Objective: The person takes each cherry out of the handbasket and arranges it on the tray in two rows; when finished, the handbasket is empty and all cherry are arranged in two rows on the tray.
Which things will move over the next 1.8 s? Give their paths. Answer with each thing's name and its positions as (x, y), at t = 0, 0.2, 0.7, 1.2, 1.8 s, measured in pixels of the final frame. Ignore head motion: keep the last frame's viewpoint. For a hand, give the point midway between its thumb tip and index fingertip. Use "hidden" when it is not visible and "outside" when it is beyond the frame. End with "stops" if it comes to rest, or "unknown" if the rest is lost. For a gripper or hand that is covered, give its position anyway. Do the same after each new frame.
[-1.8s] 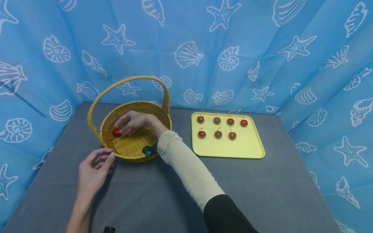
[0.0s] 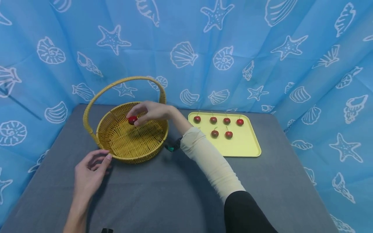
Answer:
red cherry: (132, 120) (140, 119) (171, 118) (211, 116) (239, 129)
right hand: (134, 121) (142, 120) (174, 120) (214, 119) (241, 131)

